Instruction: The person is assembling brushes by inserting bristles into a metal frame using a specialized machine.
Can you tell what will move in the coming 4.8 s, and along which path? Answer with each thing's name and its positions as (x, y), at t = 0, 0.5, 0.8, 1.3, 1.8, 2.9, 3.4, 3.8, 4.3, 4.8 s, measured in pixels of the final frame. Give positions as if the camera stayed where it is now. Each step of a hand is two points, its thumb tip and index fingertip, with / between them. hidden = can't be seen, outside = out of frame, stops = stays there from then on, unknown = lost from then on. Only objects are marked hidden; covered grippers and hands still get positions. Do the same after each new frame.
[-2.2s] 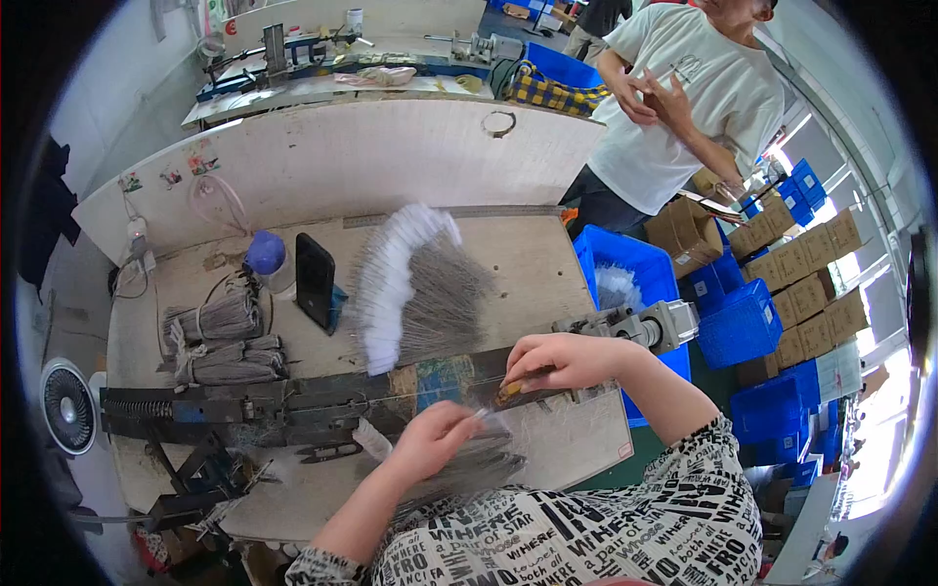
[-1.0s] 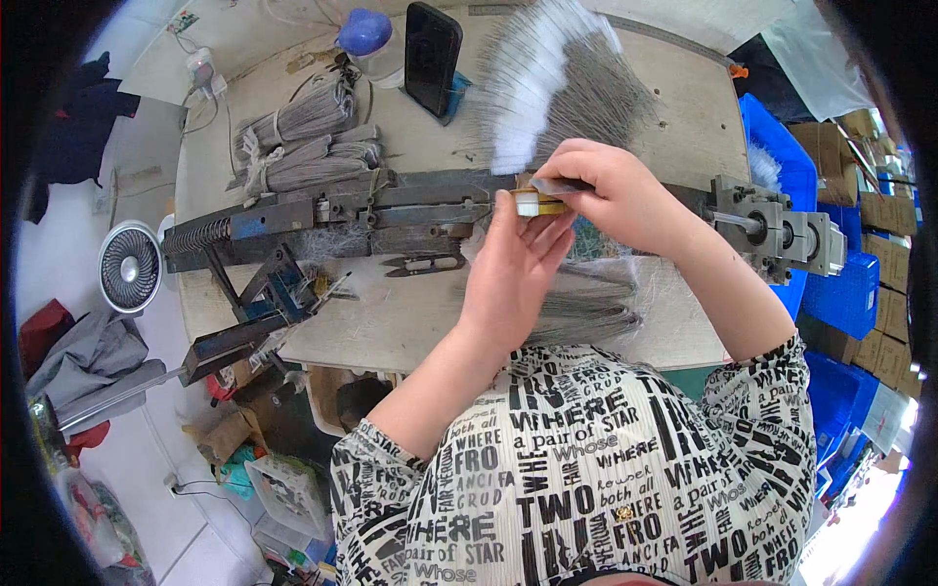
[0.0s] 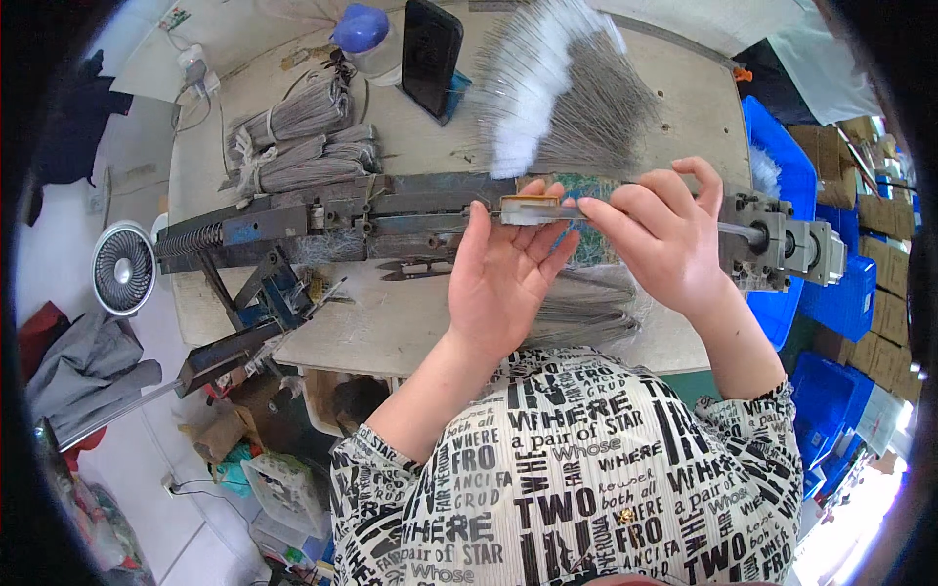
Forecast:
brass bristle holder: (531, 207) (529, 208) (527, 208) (527, 203) (533, 234) hidden hidden (516, 214) stops
flat steel blade: (554, 214) (541, 230) (544, 219) (587, 249) (601, 276) (664, 294) (641, 286) (613, 276) (663, 182) (618, 195)
white bristle tuft: (528, 212) (527, 212) (527, 211) (527, 208) (532, 212) (532, 212) (532, 212) (539, 221) (553, 86) hidden
right hand: (607, 226)/(594, 204) (608, 235)/(592, 218) (605, 225)/(589, 207) (610, 222)/(606, 210) (624, 315)/(617, 291) (656, 290)/(658, 282) (625, 309)/(608, 290) (617, 264)/(604, 243) (664, 187)/(655, 170) (713, 184)/(699, 143)

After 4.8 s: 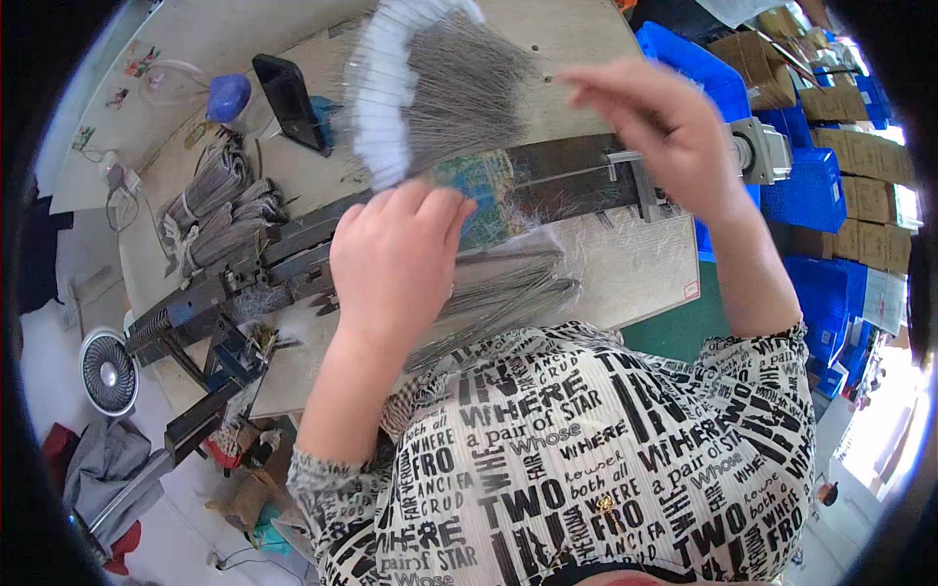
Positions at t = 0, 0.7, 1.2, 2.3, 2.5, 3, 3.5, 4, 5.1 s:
brass bristle holder: (418, 213) (418, 213) (418, 213) (531, 137) (472, 163) (442, 168) (424, 200) (416, 207) (413, 206)
flat steel blade: (509, 162) (427, 216) (428, 227) (611, 134) (543, 139) (503, 149) (454, 177) (509, 162) (419, 227)
white thread-wrapped machine handle: (406, 272) (411, 268) (400, 258) (366, 275) stops
white bristle tuft: hidden hidden hidden (510, 240) (519, 176) (472, 186) (421, 198) (416, 211) (417, 211)
left hand: (465, 211)/(448, 213) (441, 258)/(426, 236) (432, 249)/(408, 233) (479, 252)/(488, 253) (518, 194)/(533, 205) (518, 188)/(532, 195) (412, 214)/(446, 216) (352, 222)/(430, 185) (352, 225)/(424, 181)
right hand: (588, 116)/(557, 78) (429, 212)/(400, 206) (432, 214)/(403, 203) (556, 164)/(529, 136) (516, 172)/(481, 149) (493, 171)/(451, 151) (463, 183)/(437, 176) (489, 183)/(464, 161) (483, 210)/(461, 202)

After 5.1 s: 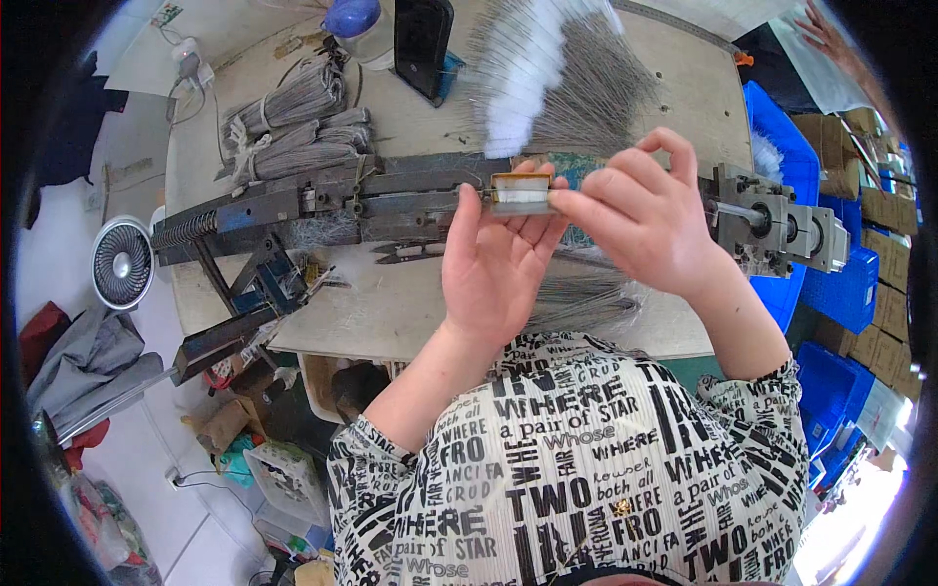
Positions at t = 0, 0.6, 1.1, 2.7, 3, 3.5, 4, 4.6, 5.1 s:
flat steel blade: (525, 208) (534, 195) (531, 197) (647, 275) (769, 281) (715, 258) (664, 239) hidden hidden
white thread-wrapped machine handle: (469, 240) (469, 240) (469, 240) (469, 240) (469, 240) (510, 234) (555, 302) stops
white bristle tuft: (520, 192) (523, 189) (519, 189) (536, 191) (536, 191) (536, 191) (530, 167) hidden hidden
left hand: (457, 185)/(534, 165) (457, 185)/(534, 165) (456, 185)/(532, 166) (254, 369)/(272, 363) (303, 338)/(318, 317) (408, 292)/(451, 280) (469, 208)/(532, 194) (465, 248)/(480, 246) (463, 268)/(470, 264)
right hand: (589, 211)/(575, 198) (599, 198)/(585, 181) (601, 204)/(587, 187) (641, 282)/(639, 268) (728, 267)/(730, 263) (526, 255)/(516, 236) (682, 230)/(675, 218) (689, 128)/(680, 76) unknown

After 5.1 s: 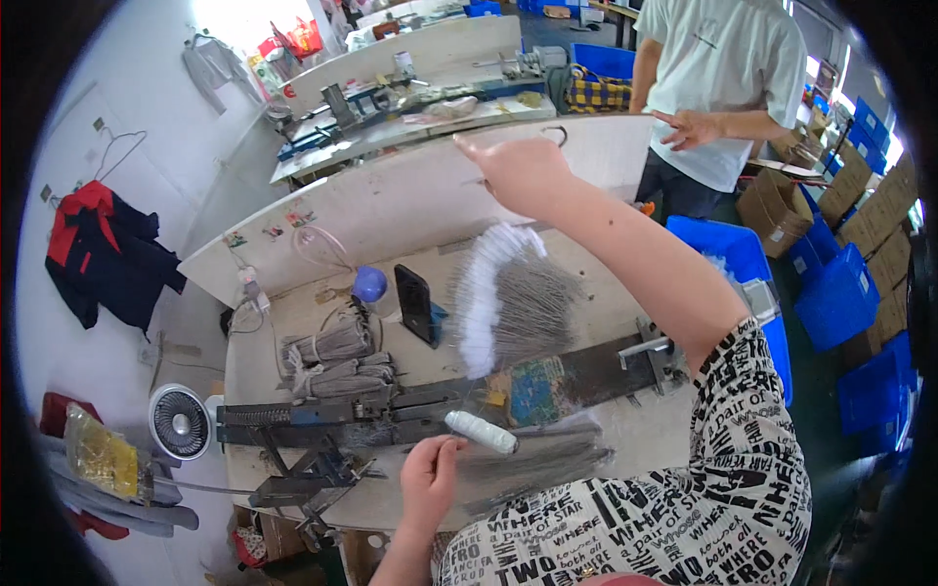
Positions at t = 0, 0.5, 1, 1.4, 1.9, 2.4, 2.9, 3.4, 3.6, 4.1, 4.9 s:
brass bristle holder: (495, 397) (495, 397) (495, 397) (495, 397) (495, 397) (495, 397) (495, 397) (490, 398) (495, 401) (526, 429) (494, 356)
flat steel blade: hidden (606, 356) (577, 380) (558, 395) (494, 399) (498, 405) (501, 410) (504, 415) (508, 419) (562, 423) (536, 337)
white thread-wrapped machine handle: (481, 432) (481, 432) (481, 432) (481, 432) (462, 430) (457, 432) stops
white bristle tuft: hidden hidden hidden hidden hidden hidden hidden hidden hidden (391, 469) (581, 377)
left hand: (455, 446)/(461, 445) (549, 395)/(536, 397) (480, 413)/(472, 414) (467, 402)/(462, 396) (496, 425)/(497, 419) (465, 436)/(466, 429) (355, 487)/(367, 483) (358, 481)/(364, 480) (359, 484)/(366, 482) (392, 479)/(400, 475) (573, 390)/(578, 393)
right hand: (486, 179)/(456, 142) (590, 362)/(574, 344) (596, 380)/(592, 373) (570, 385)/(550, 380) (498, 398)/(483, 393) (448, 256)/(423, 242) (535, 446)/(515, 437) (517, 417)/(501, 394) (520, 421)/(506, 398) (550, 434)/(533, 415) (525, 355)/(506, 344)

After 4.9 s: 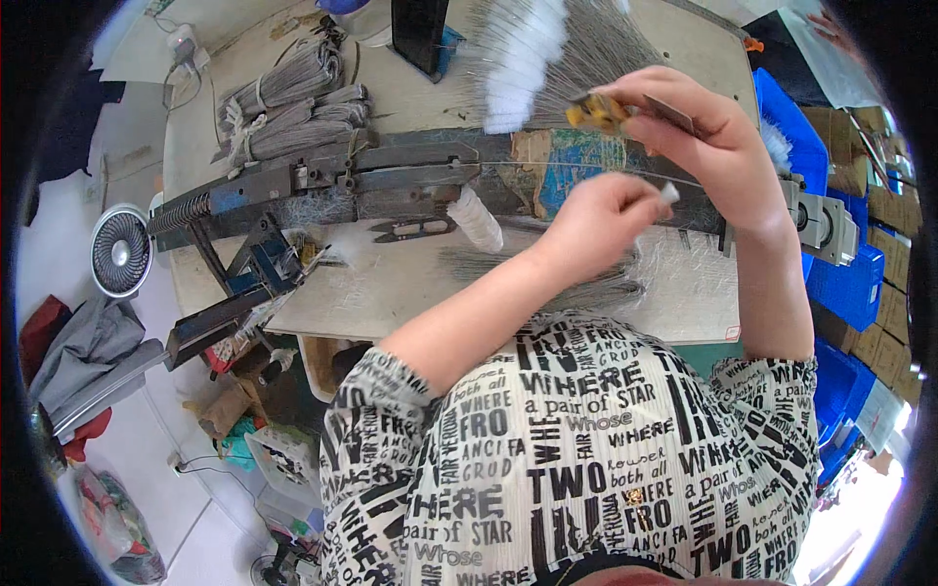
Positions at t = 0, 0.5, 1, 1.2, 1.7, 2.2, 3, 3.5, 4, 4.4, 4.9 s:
brass bristle holder: (598, 113) (544, 158) (532, 162) (532, 165) (534, 162) (531, 161) (529, 158) (527, 155) (528, 171) (528, 182) (528, 182)
flat steel blade: (668, 113) (579, 155) (578, 154) (555, 158) (540, 168) (544, 186) (541, 169) (610, 218) (664, 290) (650, 279) (652, 275)
white bristle tuft: (668, 193) (539, 160) (530, 167) (532, 170) (530, 162) (532, 166) (529, 163) (527, 161) (553, 162) stops
left hand: (655, 207)/(652, 211) (535, 171)/(556, 184) (462, 150)/(554, 145) (460, 158)/(549, 146) stops
right hand: (638, 132)/(609, 100) (584, 158)/(562, 138) (600, 161)/(581, 144) (619, 172)/(594, 144) (611, 178)/(591, 159) (616, 191)/(599, 172) (616, 184)/(602, 168) (616, 177)/(617, 163) (647, 230)/(642, 202) (649, 281)/(644, 265) (649, 274)/(648, 259)

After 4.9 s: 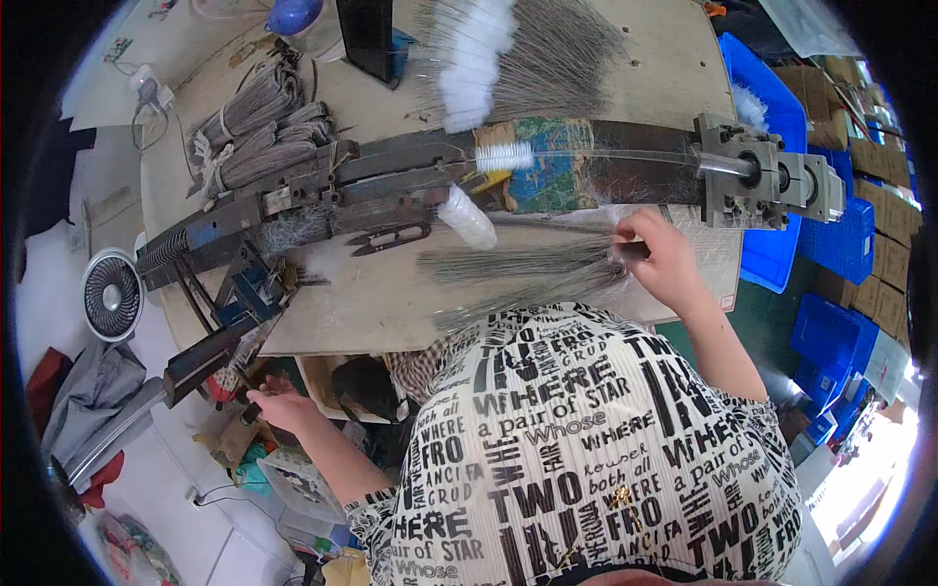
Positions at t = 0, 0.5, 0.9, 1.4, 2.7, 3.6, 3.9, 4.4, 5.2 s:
brass bristle holder: (492, 180) (492, 180) (492, 180) (492, 180) (492, 180) (495, 183) (580, 113) (487, 140) (478, 158)
flat steel blade: (630, 252) (633, 225) (634, 199) (635, 163) (489, 172) (518, 206) (657, 126) (526, 140) (491, 166)
white thread-wrapped machine handle: (467, 218) (467, 218) (462, 207) (467, 231) (455, 225) (426, 214) (426, 214) (426, 214) hidden
white bristle tuft: hidden hidden hidden hidden hidden hidden (532, 213) (486, 153) (476, 161)
left hand: (249, 387)/(263, 379) (555, 324)/(540, 247) (397, 278)/(442, 239) (408, 255)/(425, 250) (500, 216)/(483, 192) (294, 298)/(305, 289) (511, 232)/(520, 233) (484, 167)/(512, 170) (409, 162)/(492, 132)
right hand: (627, 252)/(623, 236) (742, 386)/(714, 367) (484, 220)/(488, 220) (650, 161)/(634, 145) (493, 172)/(466, 158) (531, 200)/(495, 170) (601, 153)/(574, 116) (541, 140)/(509, 124) (563, 179)/(532, 159)

